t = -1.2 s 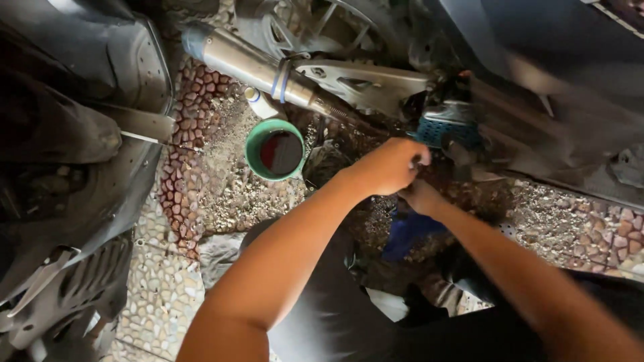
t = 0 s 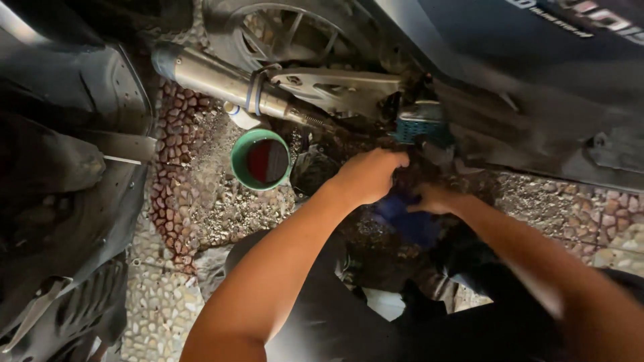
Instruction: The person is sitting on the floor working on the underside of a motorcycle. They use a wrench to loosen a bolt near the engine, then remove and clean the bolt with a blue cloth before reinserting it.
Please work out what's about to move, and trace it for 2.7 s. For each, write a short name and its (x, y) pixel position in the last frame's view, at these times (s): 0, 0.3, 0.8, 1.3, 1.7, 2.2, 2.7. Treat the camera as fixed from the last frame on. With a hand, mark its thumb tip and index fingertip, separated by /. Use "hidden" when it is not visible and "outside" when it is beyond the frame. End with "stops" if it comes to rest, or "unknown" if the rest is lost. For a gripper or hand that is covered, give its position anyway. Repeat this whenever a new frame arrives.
blue cloth: (408, 218) (425, 220) (501, 257) (550, 189) hidden (621, 221) (554, 177)
small metal bolt: (398, 165) (398, 165) (461, 198) (477, 214) hidden hidden hidden
left hand: (388, 181)/(407, 163) (399, 179)/(418, 157) (452, 214)/(477, 169) (466, 233)/(492, 191) (434, 198)/(449, 175) (447, 230)/(462, 206) (444, 229)/(473, 200)
right hand: (407, 212)/(411, 200) (430, 219)/(431, 216) (506, 197)/(465, 194) (481, 225)/(459, 199) (481, 225)/(455, 220) (479, 225)/(468, 222) (490, 233)/(484, 219)

